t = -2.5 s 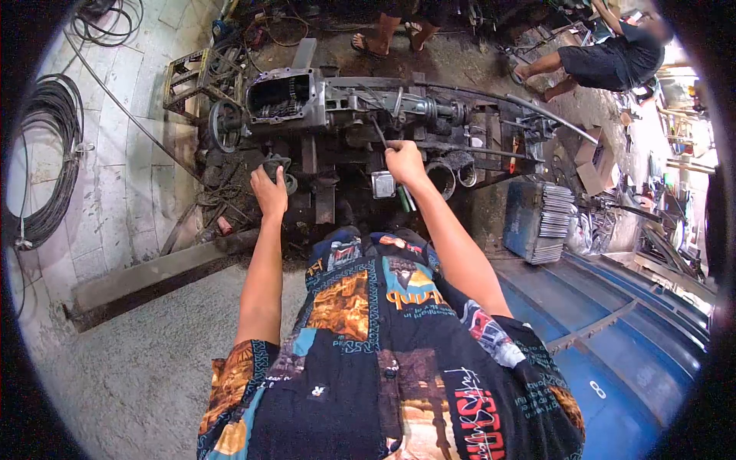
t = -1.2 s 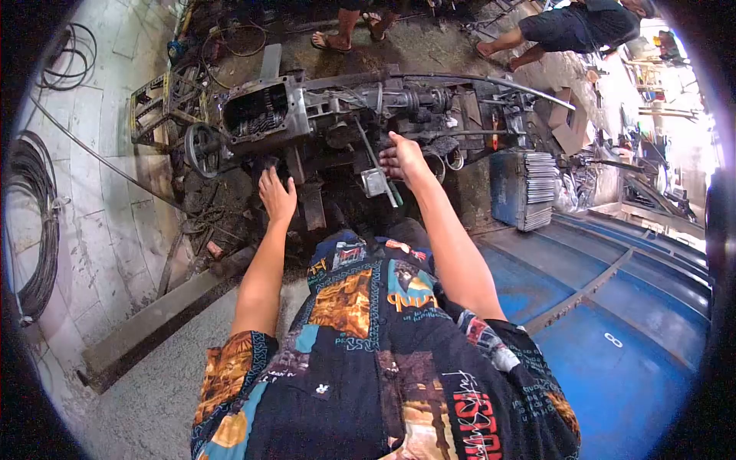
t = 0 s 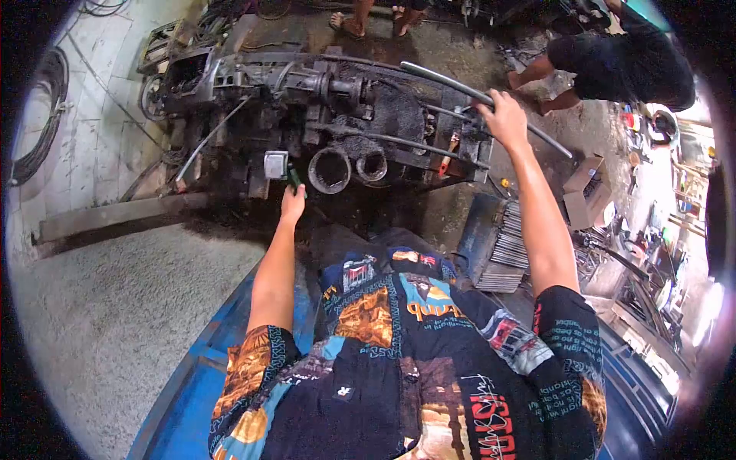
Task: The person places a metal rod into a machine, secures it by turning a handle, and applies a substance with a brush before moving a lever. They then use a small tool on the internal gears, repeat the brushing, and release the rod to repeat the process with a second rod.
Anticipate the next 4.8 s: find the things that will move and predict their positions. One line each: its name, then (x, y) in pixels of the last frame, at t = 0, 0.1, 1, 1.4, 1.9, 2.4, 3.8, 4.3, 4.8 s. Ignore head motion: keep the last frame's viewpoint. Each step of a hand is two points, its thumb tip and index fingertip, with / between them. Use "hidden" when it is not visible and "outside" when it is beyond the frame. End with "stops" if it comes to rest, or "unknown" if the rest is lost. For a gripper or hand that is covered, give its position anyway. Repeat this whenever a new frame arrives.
long steel bar: (492, 102) (491, 102) (488, 106) (485, 109) (468, 102) (450, 97) (427, 98) (433, 94) (457, 84)
left hand: (302, 183)/(295, 185) (299, 181)/(303, 187) (295, 118)/(290, 127) (330, 53)/(330, 52) (327, 47)/(335, 49) (321, 46)/(330, 46) (324, 45)/(330, 42) (333, 47)/(330, 44) (305, 147)/(291, 144)
right hand: (478, 105)/(491, 94) (481, 107)/(491, 93) (506, 142)/(508, 136) (503, 105)/(495, 100) (485, 98)/(474, 97) (469, 92)/(455, 89) (454, 87)/(441, 85) (453, 87)/(442, 86) (461, 92)/(464, 92)

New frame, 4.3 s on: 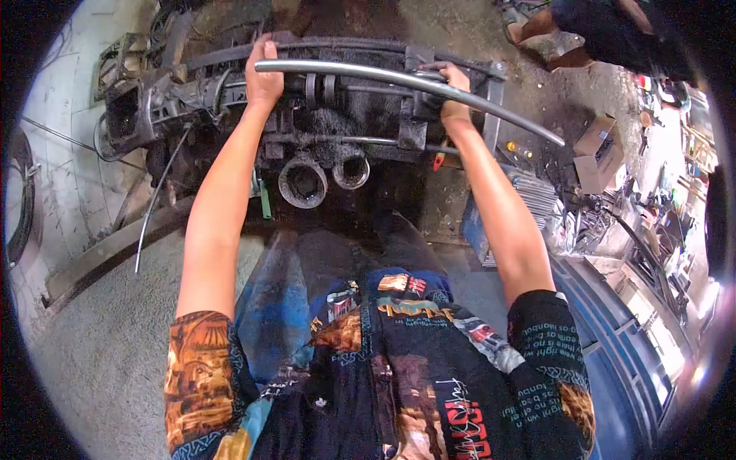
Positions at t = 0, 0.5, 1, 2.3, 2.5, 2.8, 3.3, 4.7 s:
long steel bar: (416, 82) (445, 98) (438, 88) (424, 87) stops
small red-tipped brush: (440, 155) (440, 155) (440, 155) (448, 143) (446, 167) (395, 177) (349, 131) (349, 107)
left hand: (270, 43)/(269, 36) (262, 177)/(247, 175) (273, 202)/(257, 188) (275, 218)/(260, 199) (274, 216)/(262, 198) (275, 214)/(262, 198) stops
right hand: (443, 70)/(428, 68) (451, 115)/(457, 107) (428, 74)/(441, 81) (436, 158)/(448, 158) (442, 176)/(447, 180) (405, 199)/(405, 178) (344, 150)/(356, 134) (346, 135)/(358, 116)

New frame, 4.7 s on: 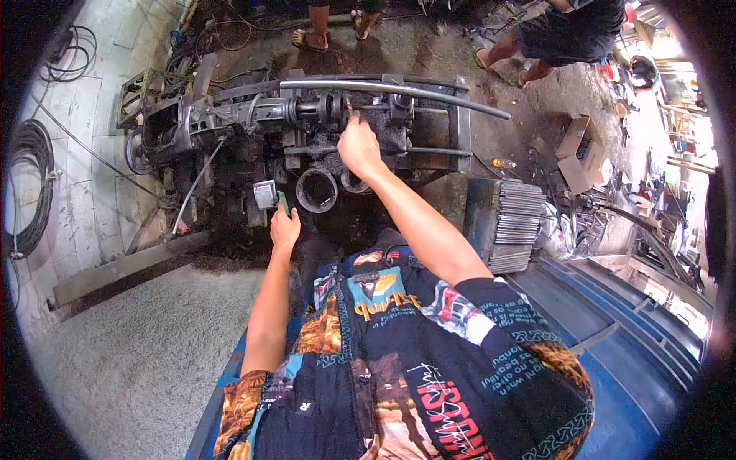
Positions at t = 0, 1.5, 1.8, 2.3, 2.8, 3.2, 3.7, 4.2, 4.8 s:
small red-tipped brush: (351, 113) (422, 168) (373, 130) (358, 139) (357, 139) (434, 175) (433, 157) (433, 166) (433, 166)
right hand: (350, 132)/(357, 120) (421, 182)/(430, 177) (378, 149)/(379, 132) (363, 161)/(366, 140) (365, 158)/(363, 140) (436, 192)/(437, 190) (430, 175)/(440, 167) (405, 169)/(407, 163) (374, 74)/(387, 76)

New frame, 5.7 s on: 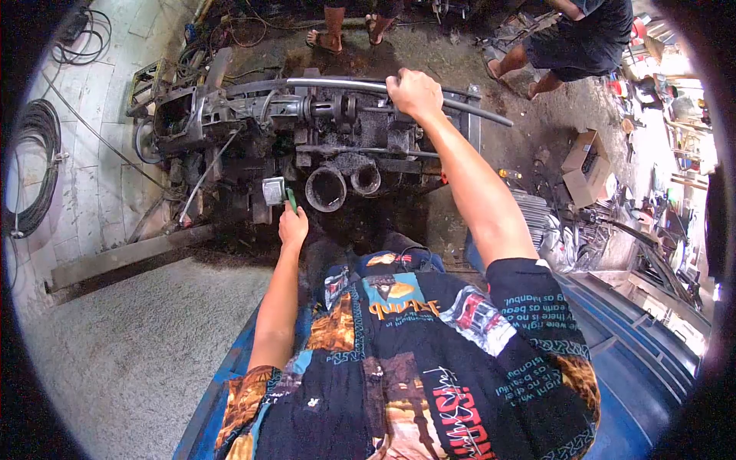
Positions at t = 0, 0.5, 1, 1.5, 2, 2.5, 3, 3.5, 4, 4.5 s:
left hand: (299, 207)/(287, 201) (299, 207)/(286, 202) (298, 208)/(288, 206) (299, 207)/(292, 211) (299, 207)/(292, 213) (299, 212)/(293, 216) (306, 216)/(301, 220) (297, 221)/(290, 222) (225, 213)/(219, 214) (190, 181)/(180, 172)
right hand: (392, 77)/(404, 82) (393, 78)/(409, 84) (394, 79)/(408, 84) (393, 79)/(407, 84) (392, 79)/(407, 83) (392, 81)/(406, 82) (389, 76)/(404, 78) (386, 76)/(401, 75) (263, 141)/(271, 136) (220, 153)/(225, 158)

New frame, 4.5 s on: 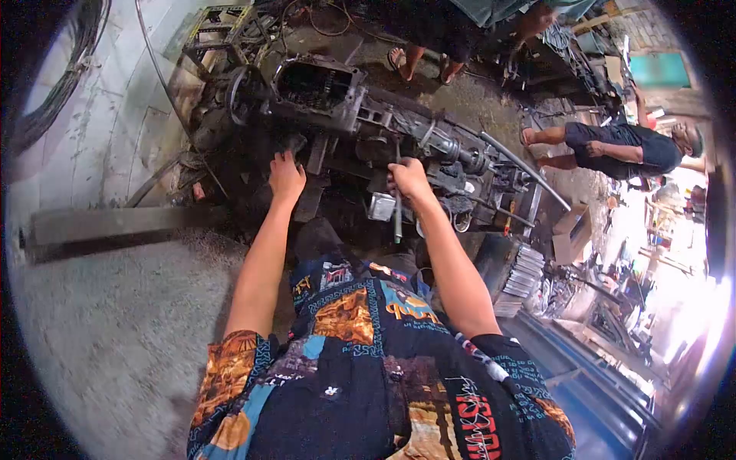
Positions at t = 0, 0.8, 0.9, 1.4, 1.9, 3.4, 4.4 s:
thin metal rod: (398, 191) (333, 158) (323, 154) (317, 155) (315, 143) (302, 120) (371, 84)
dark greasy rag: (291, 146) (238, 114) (224, 84) (232, 75) stops
metal pulley wheel: (241, 95) (241, 95) (241, 95) (237, 83) (244, 76) (240, 92) (240, 90)
left hand: (299, 167)/(287, 151) (238, 128)/(227, 107) (225, 102)/(213, 84) (228, 80)/(219, 76) (238, 82)/(217, 80) (241, 84)/(225, 89) (241, 83)/(225, 86)
right hand: (389, 164)/(388, 169) (341, 149)/(336, 146) (330, 149)/(326, 146) (317, 141)/(318, 136) (317, 131)/(321, 129) (314, 107)/(310, 106) (370, 89)/(374, 91)

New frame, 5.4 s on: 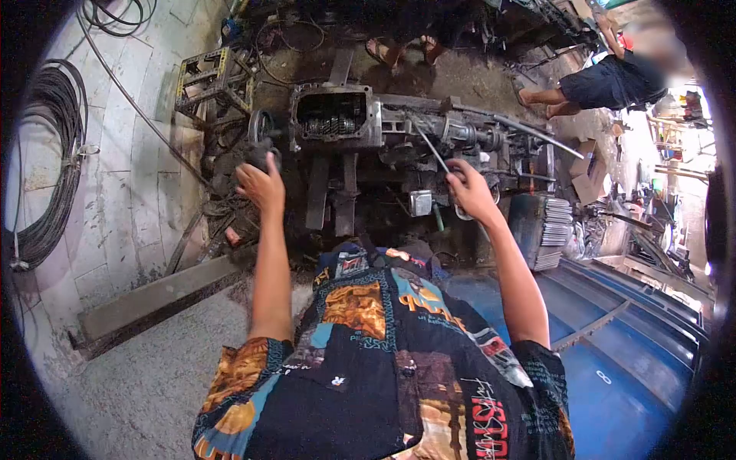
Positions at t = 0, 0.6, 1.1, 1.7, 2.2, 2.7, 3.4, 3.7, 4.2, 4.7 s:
thin metal rod: (452, 175) (450, 198) (446, 189) stops
dark greasy rag: (262, 156) (319, 181) (322, 184) (335, 184) hidden hidden hidden hidden hidden hidden
left hand: (270, 154)/(250, 166) (329, 188)/(304, 181) (329, 197)/(314, 186) (343, 197)/(331, 185) (408, 207)/(400, 198) (438, 221)/(428, 224) (451, 208)/(439, 205) stops
right hand: (450, 179)/(447, 167) (447, 190)/(447, 181) (439, 174)/(438, 167) (446, 167)/(434, 177) (543, 150)/(542, 144) (545, 143)/(543, 133) stops

